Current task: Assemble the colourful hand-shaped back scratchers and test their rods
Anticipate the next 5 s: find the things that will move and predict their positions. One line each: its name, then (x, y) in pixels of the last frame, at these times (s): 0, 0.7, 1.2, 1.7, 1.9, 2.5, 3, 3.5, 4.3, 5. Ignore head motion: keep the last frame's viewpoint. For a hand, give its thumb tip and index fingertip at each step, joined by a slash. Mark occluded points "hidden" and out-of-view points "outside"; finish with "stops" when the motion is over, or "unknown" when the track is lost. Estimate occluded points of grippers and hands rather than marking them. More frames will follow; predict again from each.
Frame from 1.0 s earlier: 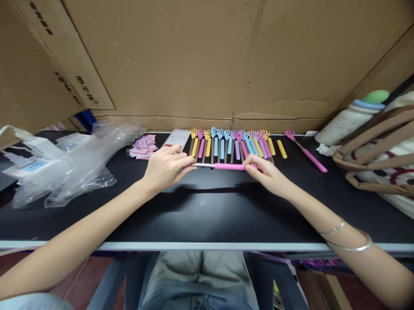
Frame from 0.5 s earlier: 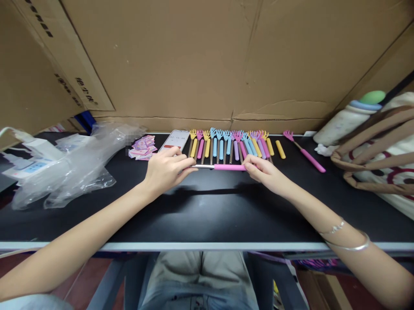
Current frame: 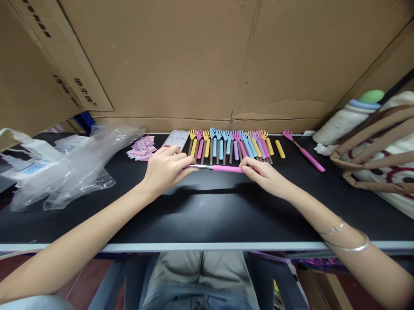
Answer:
pink telescopic back scratcher: (215, 168) (216, 172) (215, 177) (217, 179) (215, 178) stops
left hand: (197, 166)/(191, 165) (194, 172)/(193, 172) (193, 178)/(195, 173) (184, 184)/(186, 174) (182, 185)/(184, 175) (180, 183)/(183, 174) (181, 181)/(183, 173) (180, 180)/(183, 173) (182, 181)/(183, 173) (184, 179)/(185, 171)
right hand: (241, 167)/(244, 173) (242, 173)/(244, 174) (241, 179)/(242, 178) (249, 180)/(249, 177) (250, 181)/(250, 178) (252, 181)/(253, 178) (251, 182)/(255, 181) (250, 180)/(258, 182) (251, 179)/(257, 180) (255, 182)/(258, 180)

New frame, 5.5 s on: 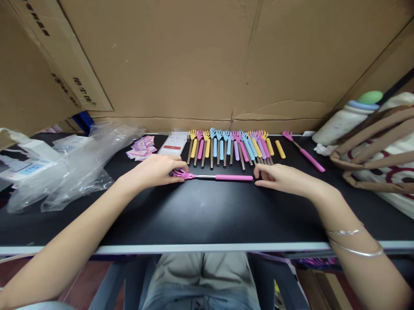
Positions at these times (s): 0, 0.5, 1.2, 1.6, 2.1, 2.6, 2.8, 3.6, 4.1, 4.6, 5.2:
pink telescopic back scratcher: (214, 177) (215, 178) (217, 179) (219, 178) (221, 174) (225, 179) (225, 179) (222, 170) (222, 160) (229, 156) (229, 157)
left hand: (185, 178)/(186, 173) (185, 179)/(186, 173) (195, 181)/(195, 174) (201, 177)/(199, 177) (201, 171)/(200, 171) (209, 176)/(207, 174) (210, 178)/(207, 176) (194, 170)/(188, 173) (165, 162)/(162, 171) (150, 159)/(150, 166) (147, 153)/(148, 151)
right hand: (256, 183)/(259, 180) (256, 183)/(258, 180) (257, 183)/(258, 179) (257, 183)/(259, 180) (253, 161)/(251, 162) (227, 182)/(224, 176) (227, 182)/(225, 178) (237, 172)/(241, 172) (265, 160)/(264, 160) (300, 159)/(295, 158) (300, 167)/(297, 162)

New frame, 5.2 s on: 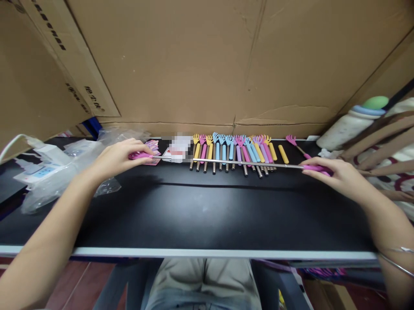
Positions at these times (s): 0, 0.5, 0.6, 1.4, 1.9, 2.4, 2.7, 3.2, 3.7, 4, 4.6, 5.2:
pink telescopic back scratcher: (232, 162) (230, 161) (229, 161) (224, 161) (227, 155) (230, 165) (224, 178) (225, 175) (225, 181) (228, 177) (235, 166) (230, 163)
left hand: (151, 158)/(152, 155) (148, 159)/(146, 157) (147, 159)/(147, 157) (142, 160)/(139, 156) (146, 155)/(144, 152) (177, 164)/(177, 161) (202, 177)/(199, 176) (211, 172)/(205, 169) (201, 178)/(195, 177) (183, 172)/(180, 172) (125, 163)/(123, 164) (123, 160)/(123, 159)
right hand: (303, 173)/(301, 168) (309, 169)/(311, 163) (308, 170)/(310, 164) (309, 170)/(308, 166) (315, 162)/(316, 157) (287, 172)/(285, 167) (240, 184)/(237, 179) (232, 180)/(232, 175) (237, 182)/(243, 182) (260, 180)/(265, 180) (331, 172)/(332, 168) (319, 172)/(319, 167)

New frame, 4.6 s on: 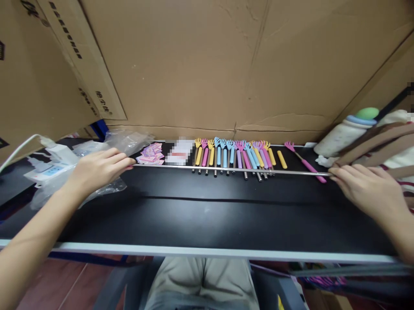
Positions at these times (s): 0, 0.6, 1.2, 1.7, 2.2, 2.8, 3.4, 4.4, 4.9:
pink telescopic back scratcher: (235, 170) (231, 166) (226, 181) (227, 185) (228, 193) (237, 171) (236, 171) (227, 186) (226, 181)
left hand: (131, 164)/(129, 165) (129, 161)/(128, 160) (187, 178)/(180, 179) (211, 182)/(205, 184) (215, 190)/(205, 189) (144, 164)/(137, 165) (144, 162)/(141, 160) (215, 184)/(206, 185) (189, 176)/(177, 176)
right hand: (326, 178)/(327, 174) (315, 177)/(315, 172) (256, 185)/(257, 184) (233, 186)/(235, 186) (237, 194)/(241, 192) (319, 181)/(318, 177) (320, 185)/(319, 179) (232, 187)/(232, 186) (254, 185)/(254, 184)

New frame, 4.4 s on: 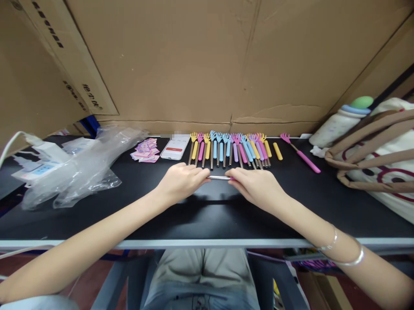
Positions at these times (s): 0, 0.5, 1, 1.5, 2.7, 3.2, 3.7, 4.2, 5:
pink telescopic back scratcher: (223, 178) (222, 173) (229, 160) (230, 157) (221, 176) (228, 165) (229, 158) (229, 162) (227, 170)
left hand: (212, 177)/(202, 178) (185, 170)/(173, 170) (129, 155)/(121, 155) (132, 151)/(131, 151) (214, 175)/(203, 175) (179, 161)/(171, 162) (126, 156)/(121, 156) (128, 162)/(128, 160) (174, 171)/(174, 167)
right hand: (228, 179)/(229, 178) (250, 177)/(251, 176) (318, 167)/(316, 165) (314, 169)/(311, 168) (227, 177)/(228, 178) (263, 167)/(265, 165) (316, 163)/(316, 161) (319, 167)/(318, 164) (270, 174)/(265, 170)

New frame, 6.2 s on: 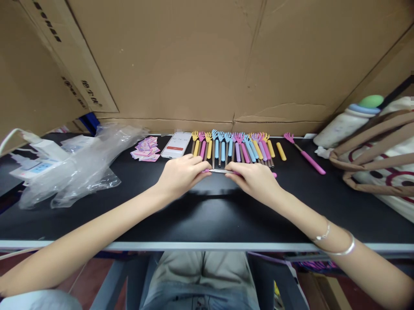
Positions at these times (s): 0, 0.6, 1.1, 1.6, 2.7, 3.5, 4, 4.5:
pink telescopic back scratcher: (223, 171) (225, 170) (228, 162) (232, 159) (226, 178) (228, 166) (231, 161) (230, 163)
left hand: (211, 171)/(205, 169) (200, 168)/(193, 166) (128, 153)/(121, 155) (115, 154)/(113, 154) (208, 179)/(199, 182) (149, 162)/(144, 161) (125, 160)/(124, 159) (126, 160)/(125, 156)
right hand: (226, 174)/(227, 174) (233, 173)/(237, 172) (308, 168)/(310, 166) (328, 170)/(332, 166) (233, 179)/(238, 181) (293, 169)/(294, 169) (323, 168)/(322, 165) (323, 174)/(324, 170)

